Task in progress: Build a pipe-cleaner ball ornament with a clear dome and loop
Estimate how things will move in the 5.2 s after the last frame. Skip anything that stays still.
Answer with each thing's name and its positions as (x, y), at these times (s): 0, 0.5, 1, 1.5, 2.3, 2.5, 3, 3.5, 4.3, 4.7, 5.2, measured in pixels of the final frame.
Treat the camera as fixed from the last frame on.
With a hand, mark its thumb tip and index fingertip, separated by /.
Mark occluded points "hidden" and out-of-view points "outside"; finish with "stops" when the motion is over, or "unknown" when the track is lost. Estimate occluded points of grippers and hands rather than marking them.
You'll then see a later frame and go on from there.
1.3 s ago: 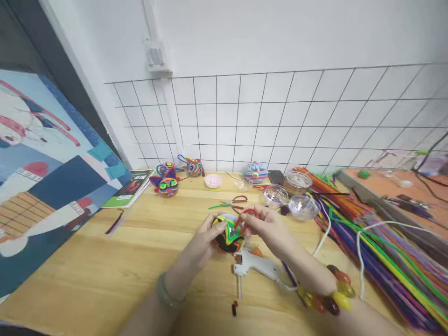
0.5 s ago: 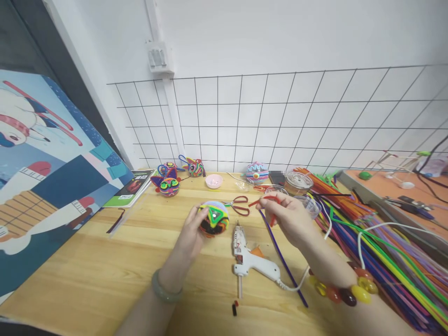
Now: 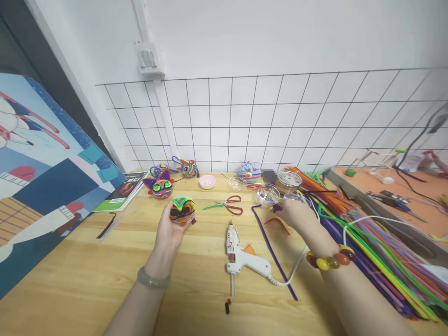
multicolored pipe-cleaner ball with green triangle: (183, 211) (187, 212) (198, 215) (196, 216) (202, 219) (205, 221) (206, 225) (209, 231) (210, 235) (198, 226) (194, 229)
long purple pipe cleaner: (271, 249) (271, 249) (257, 251) (254, 247) (268, 232) (267, 238) (261, 240) (260, 242) (257, 244) (270, 235) (267, 242)
left hand: (174, 202)/(180, 202) (180, 203)/(185, 203) (190, 206)/(193, 205) (190, 206)/(193, 206) (197, 208)/(198, 205) (201, 210)/(202, 204) (202, 207)/(206, 209) (209, 212)/(209, 211) (216, 222)/(215, 216) (205, 213)/(201, 210) (206, 216)/(199, 203)
right hand: (275, 212)/(277, 214) (253, 228)/(255, 221) (257, 227)/(256, 229) (248, 233)/(251, 240) (258, 219)/(259, 218) (257, 227)/(247, 215) (250, 233)/(233, 219) (247, 232)/(234, 222) (235, 227)/(228, 222) (240, 215)/(235, 217) (235, 223)/(232, 225)

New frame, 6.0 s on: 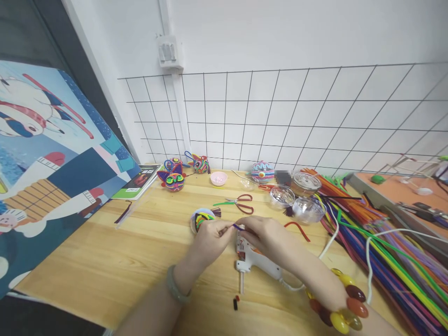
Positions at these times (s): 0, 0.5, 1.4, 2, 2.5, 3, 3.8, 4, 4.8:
long purple pipe cleaner: (239, 227) (245, 233) (241, 228) (240, 224) (242, 220) (247, 234) (243, 236) (243, 234) (245, 240)
left hand: (237, 229)/(241, 235) (247, 242)/(249, 248) (245, 233)/(241, 238) (245, 230)/(240, 234) (247, 233)/(240, 235) (247, 237)/(241, 234) (251, 246)/(243, 239) (250, 245)/(243, 238) (250, 254)/(245, 245)
right hand: (241, 232)/(235, 231) (248, 231)/(247, 237) (253, 226)/(251, 230) (258, 228)/(248, 221) (249, 219)/(247, 223) (243, 215)/(247, 221) (243, 215)/(241, 216) (247, 210)/(241, 209) (242, 223)/(240, 224)

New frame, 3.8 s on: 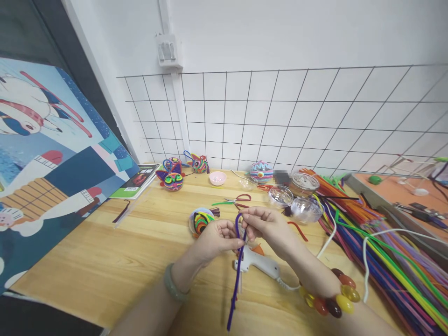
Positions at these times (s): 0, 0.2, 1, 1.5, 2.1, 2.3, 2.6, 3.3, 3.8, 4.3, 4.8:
long purple pipe cleaner: (242, 235) (242, 233) (243, 240) (244, 239) (246, 229) (248, 227) (247, 227) (245, 224) (248, 224) (249, 227) (248, 229)
left hand: (249, 245)/(242, 238) (249, 244)/(241, 237) (248, 254)/(244, 245) (250, 252)/(244, 244) (246, 241)/(247, 245) (246, 240)/(250, 247) (249, 242)/(248, 252) (247, 238)/(245, 248) (247, 239)/(246, 249) (247, 240)/(250, 256) (251, 251)/(248, 257)
right hand: (242, 215)/(239, 215) (246, 210)/(239, 209) (241, 223)/(238, 224) (240, 222)/(243, 229) (241, 224)/(245, 230) (242, 221)/(248, 228) (241, 221)/(246, 227) (242, 215)/(246, 226) (241, 226)/(245, 233) (242, 233)/(247, 242) (239, 234)/(246, 243)

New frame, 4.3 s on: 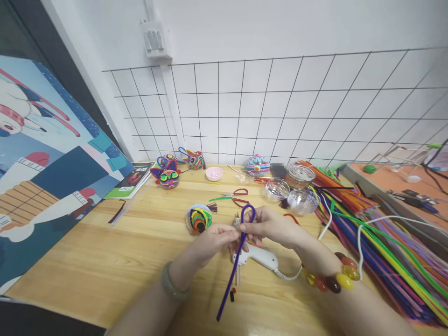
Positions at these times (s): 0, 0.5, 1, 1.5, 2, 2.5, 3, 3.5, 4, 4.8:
long purple pipe cleaner: (246, 221) (245, 224) (241, 227) (196, 195) (197, 199) (223, 222) (233, 229) (232, 228) (233, 224) (169, 186)
red-handled scissors: (237, 196) (237, 196) (237, 196) (238, 197) (250, 211) (260, 253) (257, 260) (260, 259) (262, 252) (186, 194)
left hand: (244, 235)/(248, 250) (248, 246)/(246, 251) (247, 249)/(247, 248) (206, 201)/(203, 201) (207, 205)/(205, 207) (231, 238)/(224, 238) (241, 249)/(239, 245) (242, 248)/(238, 245) (243, 239)/(241, 236) (171, 188)/(173, 186)
right hand: (238, 228)/(244, 236) (235, 229)/(243, 237) (236, 232)/(242, 240) (235, 198)/(234, 194) (250, 215)/(243, 208) (265, 279)/(254, 264) (256, 281)/(260, 274) (257, 272)/(267, 275) (262, 249)/(267, 258) (183, 191)/(190, 192)

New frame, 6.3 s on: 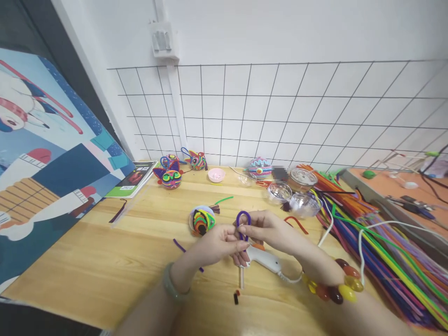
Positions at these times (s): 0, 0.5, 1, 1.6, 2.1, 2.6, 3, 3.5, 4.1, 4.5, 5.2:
multicolored pipe-cleaner ball with green triangle: (202, 221) (202, 221) (202, 221) (205, 220) (227, 225) (237, 232) (238, 235) (237, 230) (236, 228) (234, 228) (238, 234)
long purple pipe cleaner: (244, 224) (248, 222) (255, 211) (258, 210) (263, 208) (262, 207) (261, 211) (258, 210) (257, 212) (251, 212) (249, 211)
left hand: (251, 245)/(247, 250) (253, 248)/(253, 256) (199, 198)/(187, 185) (211, 232)/(207, 199) (230, 237)/(229, 206) (242, 248)/(240, 212) (243, 248)/(241, 213) (247, 247)/(240, 211) (244, 235)/(237, 210) stops
right hand: (238, 229)/(242, 237) (242, 239)/(243, 244) (244, 223)/(242, 222) (245, 220)/(243, 219) (251, 220)/(248, 219) (249, 219)/(252, 216) (247, 226)/(249, 223) (246, 223)/(254, 218) (243, 226)/(252, 222) (243, 225)/(248, 222) (247, 221)/(245, 211)

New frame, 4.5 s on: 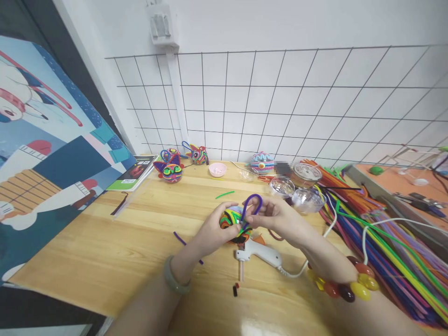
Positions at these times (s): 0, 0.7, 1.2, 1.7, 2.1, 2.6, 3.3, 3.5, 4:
multicolored pipe-cleaner ball with green triangle: (234, 222) (238, 228) stops
left hand: (242, 227)/(239, 207) (243, 229)/(239, 207) (244, 229)/(241, 207) (246, 230)/(244, 207) stops
right hand: (244, 219)/(249, 216) (248, 216)/(246, 205) (247, 219)/(246, 206) (246, 219)/(246, 211) (245, 221)/(246, 210) (244, 223)/(248, 215) (244, 222)/(247, 214) (243, 223)/(247, 215) (247, 206)/(243, 198)

